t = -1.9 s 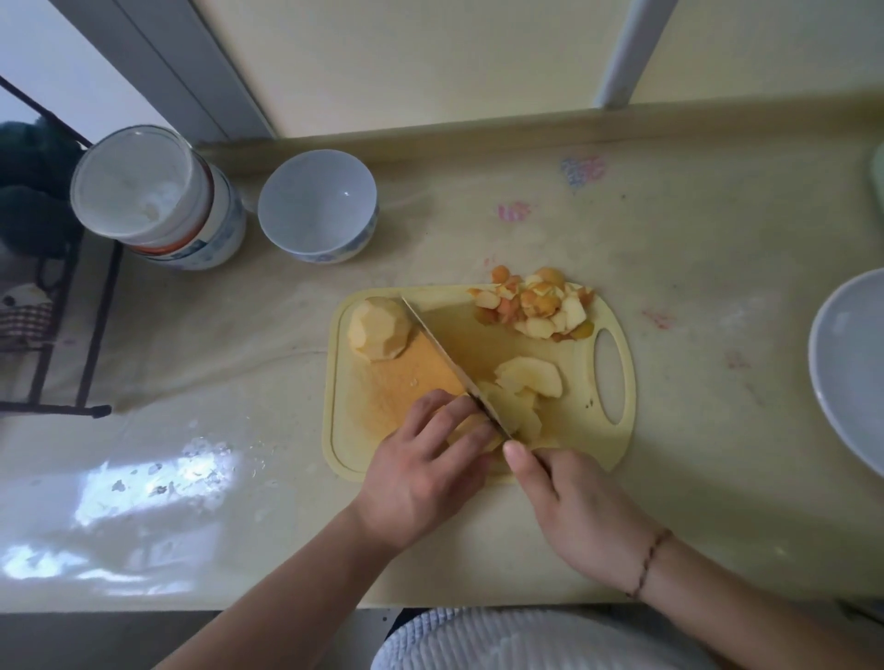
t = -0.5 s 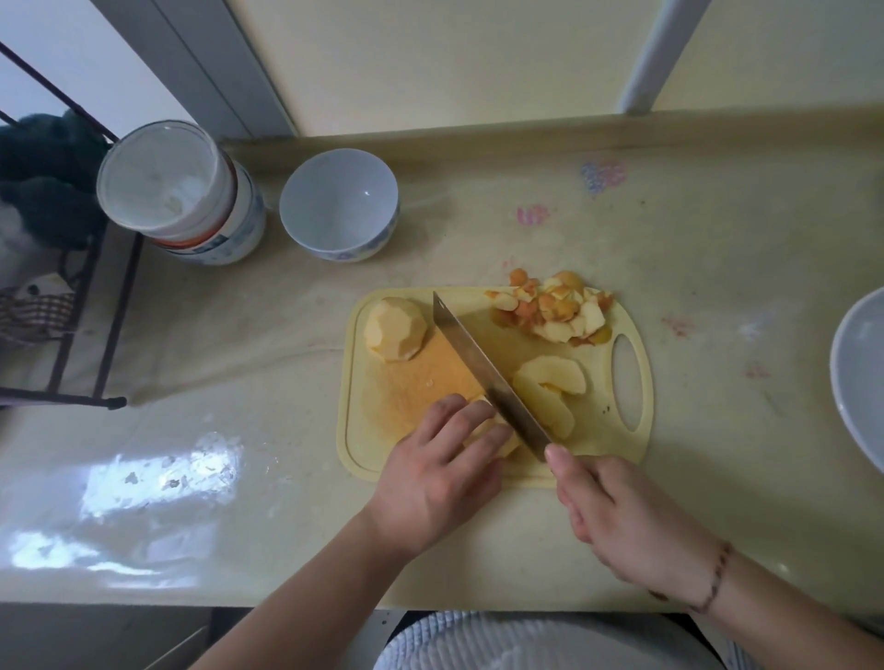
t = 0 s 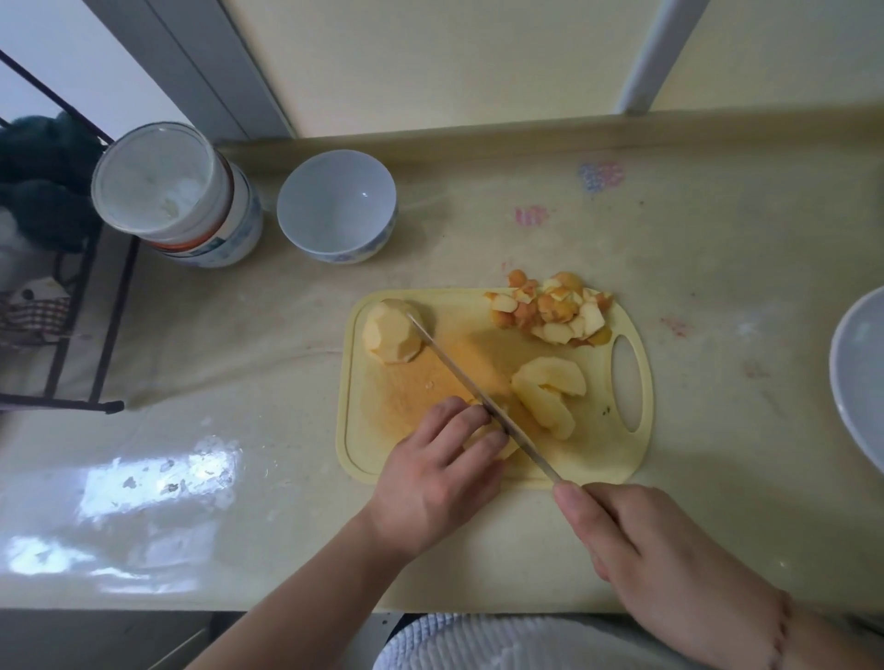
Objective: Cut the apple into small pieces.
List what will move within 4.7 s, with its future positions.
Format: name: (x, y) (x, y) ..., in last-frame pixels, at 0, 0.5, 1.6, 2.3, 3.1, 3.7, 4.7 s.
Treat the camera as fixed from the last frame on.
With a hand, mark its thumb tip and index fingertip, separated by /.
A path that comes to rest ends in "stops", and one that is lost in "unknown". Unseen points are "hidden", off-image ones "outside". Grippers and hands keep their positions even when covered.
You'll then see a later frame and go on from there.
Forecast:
steel cleaver knife: (490, 405) (499, 400) (498, 404) (486, 394) (535, 397) (543, 441) (500, 418)
peeled apple half: (490, 432) (492, 432) (488, 430) (488, 438) (544, 477) hidden (486, 434)
left hand: (494, 450)/(493, 430) (496, 451)/(498, 427) (495, 450)/(497, 429) (498, 448)/(498, 422) (569, 460)/(549, 435) (573, 452)/(535, 428) (491, 456)/(492, 430)
right hand: (565, 484)/(608, 545) (569, 475)/(616, 536) (566, 478)/(608, 540) (529, 453)/(548, 518) (598, 477)/(640, 508) (585, 534)/(610, 512) (572, 501)/(622, 556)

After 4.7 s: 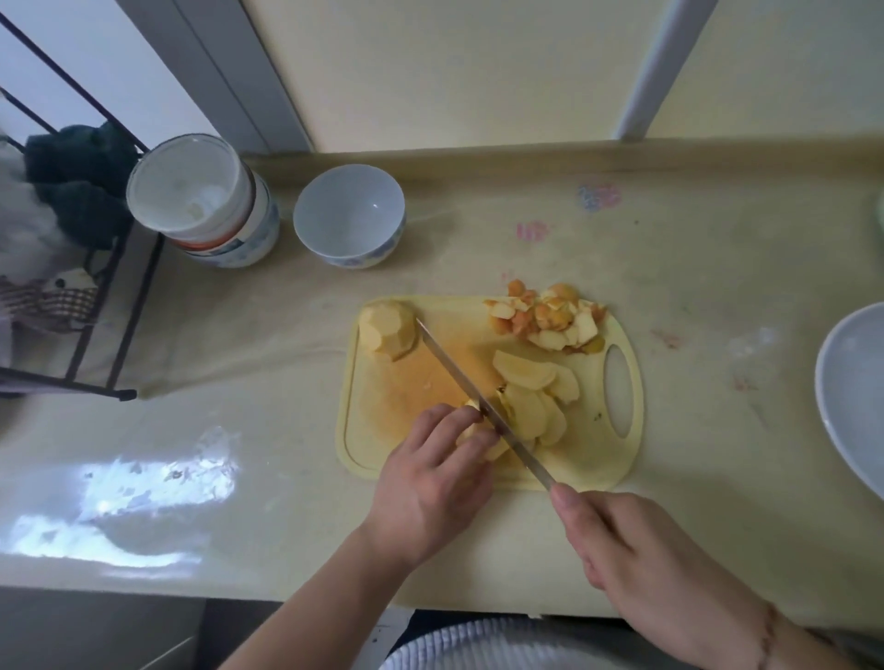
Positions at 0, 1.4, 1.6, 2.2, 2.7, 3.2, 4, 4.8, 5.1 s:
steel cleaver knife: (492, 412) (501, 389) (492, 403) (483, 406) (483, 400) (476, 390) (482, 403) (483, 407) (477, 397)
right hand: (556, 487)/(605, 548) (544, 441)/(578, 505) (549, 470)/(589, 538) (542, 473)/(586, 537) (552, 471)/(593, 528) (529, 437)/(559, 505) (550, 475)/(593, 541) (547, 481)/(593, 542) (528, 453)/(567, 522)

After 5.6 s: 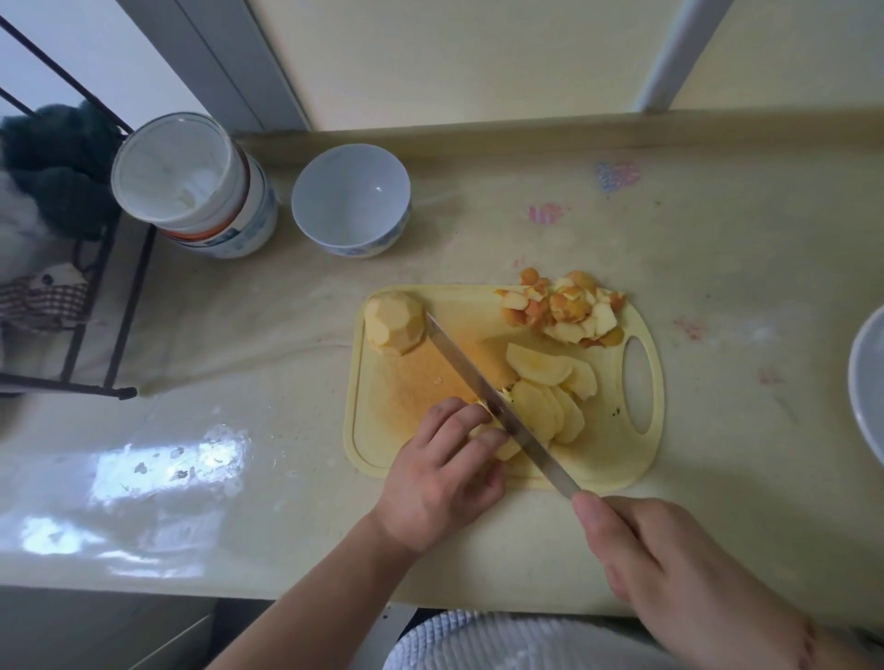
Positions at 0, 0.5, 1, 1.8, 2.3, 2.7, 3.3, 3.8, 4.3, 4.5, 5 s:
steel cleaver knife: (506, 413) (517, 423) (509, 420) (502, 409) (497, 413) (503, 415) (485, 399) (498, 419) (502, 404) (493, 413) (487, 396)
right hand: (584, 498)/(623, 548) (599, 501)/(644, 554) (576, 490)/(626, 549) (579, 495)/(622, 542) (561, 477)/(601, 545) (582, 496)/(627, 552) (541, 456)/(572, 520) (575, 509)/(623, 564) (567, 477)/(611, 537) (567, 498)/(613, 558) (548, 448)/(579, 515)

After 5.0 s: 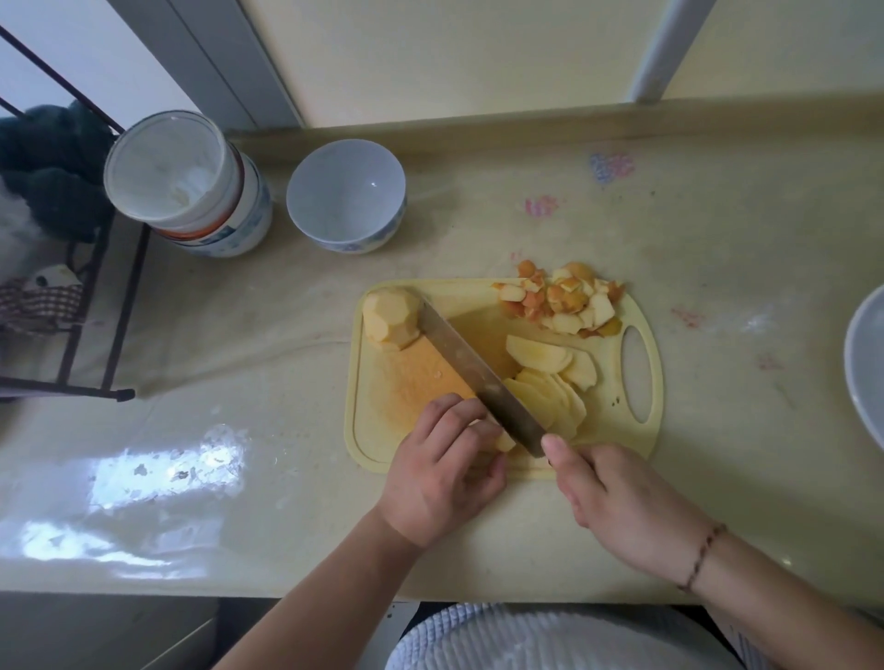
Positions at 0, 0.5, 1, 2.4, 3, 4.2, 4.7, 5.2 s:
steel cleaver knife: (488, 387) (502, 412) (495, 394) (501, 400) (485, 400) (568, 433) (573, 424) (566, 354)
left hand: (502, 447)/(492, 423) (500, 444)/(489, 423) (499, 443)/(488, 425) (496, 435)/(488, 422) (498, 434)/(492, 420) (548, 406)/(543, 384) (547, 373)/(534, 376) (482, 204)/(492, 178)
right hand: (550, 436)/(582, 503) (579, 496)/(629, 548) (556, 455)/(594, 523) (575, 474)/(624, 529) (552, 470)/(596, 528) (569, 460)/(620, 488) (597, 471)/(645, 493) (622, 412)/(642, 497)

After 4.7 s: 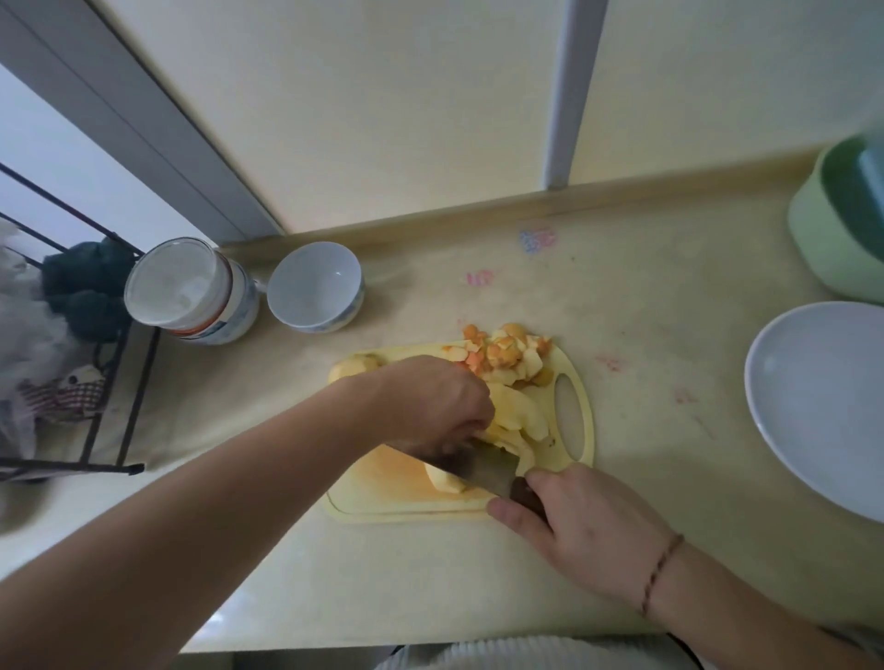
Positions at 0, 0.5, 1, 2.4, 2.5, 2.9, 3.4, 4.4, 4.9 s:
steel cleaver knife: (481, 466) (467, 408) (456, 448) (426, 451) (429, 453) (424, 457) (423, 436) (416, 440) (417, 447)
left hand: (477, 423)/(471, 426) (383, 302)/(389, 284) (454, 491)/(427, 454) (446, 478)/(439, 465) (444, 477)/(438, 468) (445, 478)/(441, 469) (450, 479)/(443, 462) (458, 488)/(440, 463) (446, 476)/(447, 472)
right hand: (492, 504)/(547, 521) (514, 453)/(530, 524) (499, 497)/(542, 551) (472, 511)/(524, 555) (477, 515)/(534, 560) (471, 518)/(535, 553) (464, 482)/(509, 531) (456, 495)/(493, 542) (461, 511)/(501, 552)

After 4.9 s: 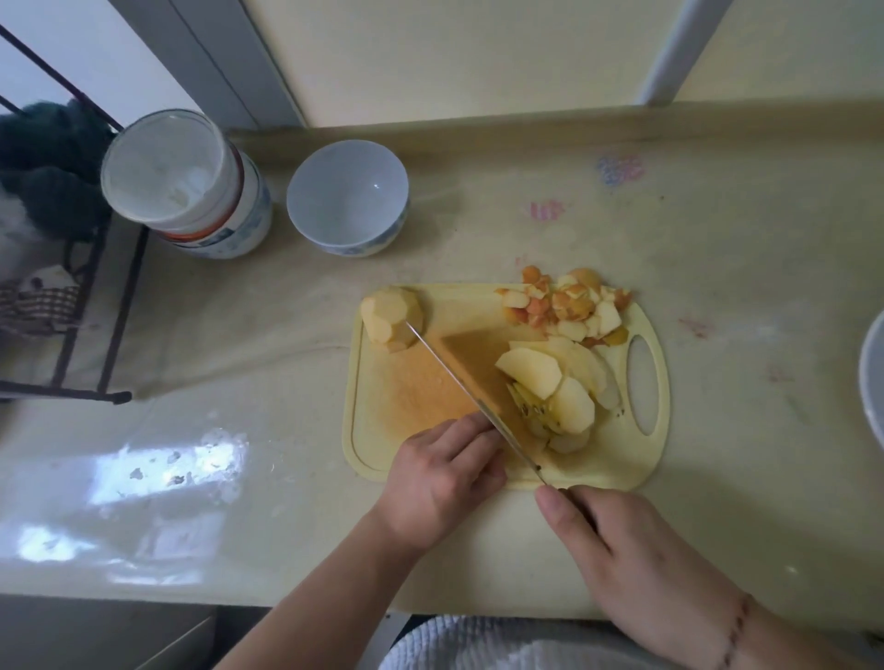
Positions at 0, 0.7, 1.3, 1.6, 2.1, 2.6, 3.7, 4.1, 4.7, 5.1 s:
peeled apple half: (497, 439) (499, 434) (494, 422) (494, 422) (491, 422) (492, 425) (489, 421) (488, 423) stops
right hand: (551, 495)/(573, 537) (548, 480)/(574, 533) (550, 470)/(590, 527) (536, 455)/(570, 513) (549, 477)/(591, 532) (548, 461)/(584, 523) (537, 465)/(571, 522) (544, 480)/(585, 542) (543, 479)/(584, 537) (540, 487)/(583, 546)

